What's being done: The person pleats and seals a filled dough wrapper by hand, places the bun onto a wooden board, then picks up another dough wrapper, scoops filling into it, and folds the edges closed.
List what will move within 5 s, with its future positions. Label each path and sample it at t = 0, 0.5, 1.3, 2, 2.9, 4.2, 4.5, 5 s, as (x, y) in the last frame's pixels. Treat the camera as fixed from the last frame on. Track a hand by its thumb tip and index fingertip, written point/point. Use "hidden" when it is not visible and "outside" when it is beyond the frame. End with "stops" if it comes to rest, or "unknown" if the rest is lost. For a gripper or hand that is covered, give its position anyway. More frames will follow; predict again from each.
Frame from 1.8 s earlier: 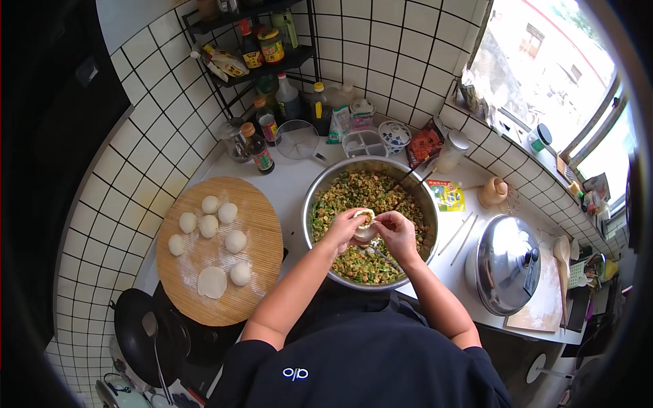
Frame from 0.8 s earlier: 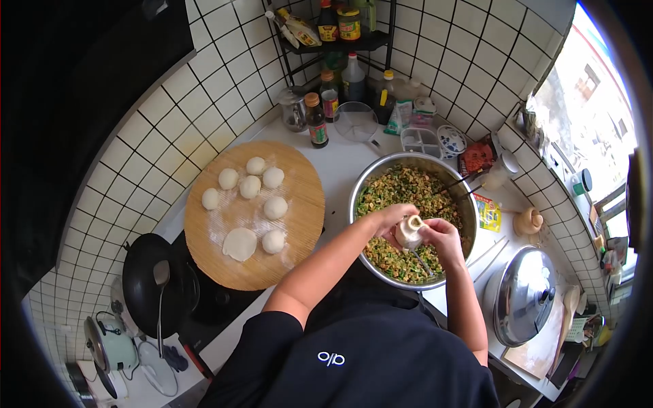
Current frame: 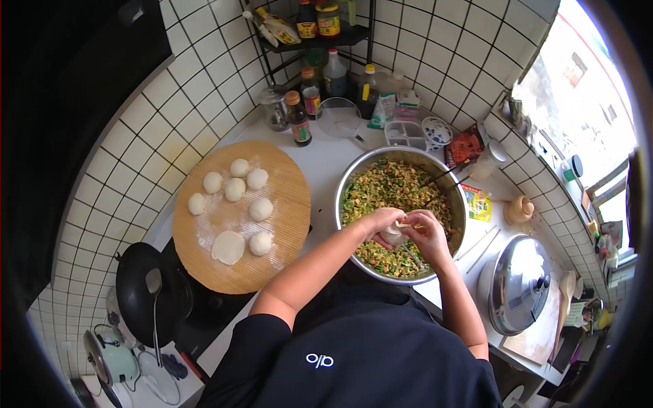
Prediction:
pleated white dough bun: (394, 233) (399, 222) (399, 226) (403, 227) (400, 233) (385, 243) (371, 249) (241, 232)
left hand: (405, 216)/(406, 224) (395, 187)/(405, 214) (401, 185)/(418, 212) (399, 195)/(415, 214) (394, 203)/(413, 220) (382, 218)/(400, 228) (378, 220)/(395, 222) (223, 224)/(236, 217)
right hand: (404, 230)/(408, 223) (414, 221)/(413, 217) (411, 234)/(413, 223) (411, 237)/(418, 225) (413, 246)/(416, 236) (391, 244)/(398, 224) (350, 248)/(359, 206) (430, 215)/(417, 205)

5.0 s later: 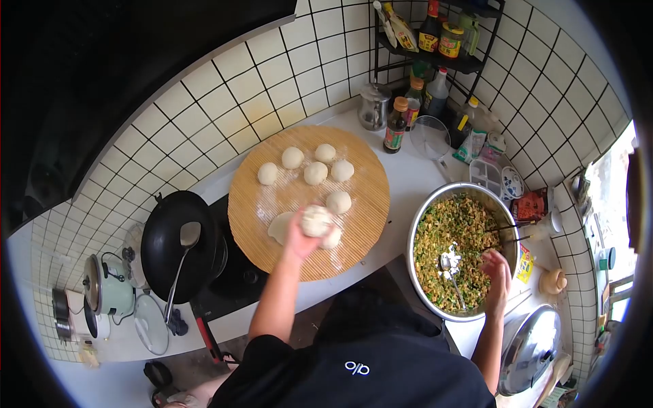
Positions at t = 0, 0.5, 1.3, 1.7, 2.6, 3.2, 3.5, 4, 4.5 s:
pleated white dough bun: (316, 220) (263, 192) (265, 198) stops
round white dough wrapper: (283, 227) (283, 227) (292, 215) (433, 234) (423, 251) (431, 253) (455, 251) (438, 250) (430, 244)
metal spoon: (453, 278) (453, 278) (453, 278) (453, 278) (451, 257) (466, 267) (466, 260) (445, 270) (462, 271)
left hand: (300, 206)/(316, 204) (273, 190)/(256, 180) (288, 207)/(288, 203) (412, 208)/(441, 206) (417, 235)/(430, 236) (433, 236)/(439, 236) (449, 230)/(463, 237) (433, 226)/(446, 234) (426, 224)/(437, 229)
right hand: (504, 265)/(494, 252) (486, 274)/(482, 265) (478, 277)/(477, 269) (472, 277)/(473, 277) (454, 265)/(452, 267) (471, 273)/(467, 269) (473, 286)/(474, 269) (443, 283)/(441, 281) (466, 275)/(463, 272)

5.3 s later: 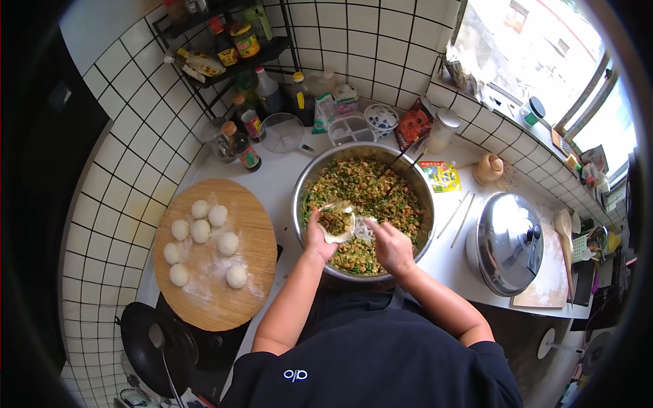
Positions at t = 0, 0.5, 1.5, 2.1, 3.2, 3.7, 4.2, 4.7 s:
round white dough wrapper: (336, 221) (325, 223) (334, 218) (345, 221) (349, 227) (349, 232) (347, 236) (348, 215)
metal spoon: (352, 213) (362, 238) (359, 218) (382, 249) stops
left hand: (315, 207)/(335, 206) (304, 207)/(323, 206) (314, 202)/(335, 200) (328, 202)/(348, 203) (356, 216)/(358, 216) (356, 212)/(362, 219) (357, 220)/(359, 228) (343, 193)/(359, 200)
right hand: (380, 236)/(369, 219) (376, 241)/(371, 238) (370, 228)/(372, 211) (372, 219)/(371, 203) (368, 220)/(367, 217) (368, 223)/(371, 220) (364, 227)/(365, 222) (365, 215)/(368, 212)

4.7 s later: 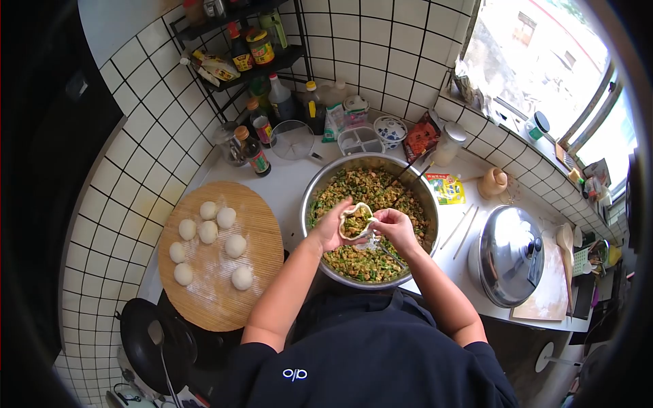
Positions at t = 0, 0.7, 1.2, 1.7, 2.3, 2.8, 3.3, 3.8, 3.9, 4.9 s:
round white dough wrapper: (356, 223) (358, 234) (354, 243) (358, 219) (359, 233) (362, 222) (365, 227) (360, 235) (362, 228) (364, 227)
left hand: (352, 202)/(367, 209) (365, 220)/(370, 225) (365, 226)/(366, 236) (357, 204)/(363, 203) (362, 221)/(369, 219) (355, 205)/(365, 208) (366, 217)/(372, 216) (366, 214)/(371, 226) (358, 206)/(369, 214) (358, 211)/(370, 213)
right hand: (372, 223)/(375, 221) (373, 231)/(375, 227) (367, 240)/(370, 234) (372, 229)/(372, 223) (371, 230)/(372, 228) (376, 222)/(374, 219) (375, 226)/(375, 221) (372, 232)/(374, 227) (375, 225)/(377, 222) (373, 229)/(375, 218)

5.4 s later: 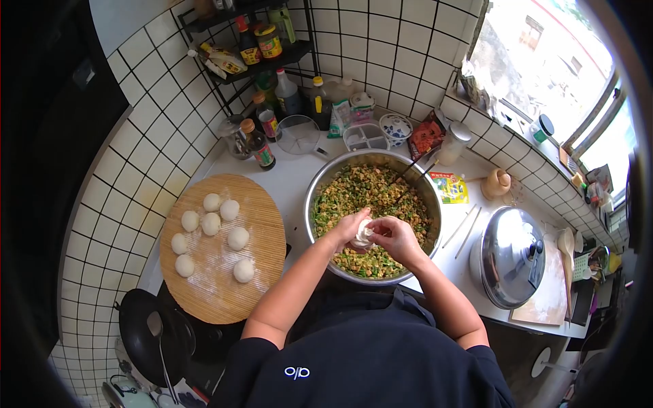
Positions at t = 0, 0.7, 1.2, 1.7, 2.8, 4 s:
round white dough wrapper: (364, 233) (364, 233) (368, 226) (358, 226) (273, 264) (213, 256)
left hand: (367, 208)/(375, 226) (360, 206)/(377, 222) (355, 205)/(372, 213) (342, 203)/(365, 210) (265, 252)/(282, 248) (222, 251)/(209, 243)
right hand: (372, 235)/(373, 229) (372, 239)/(371, 229) (376, 231)/(381, 223) (367, 227)/(370, 224) (277, 266)/(270, 257) (241, 232)/(240, 226)

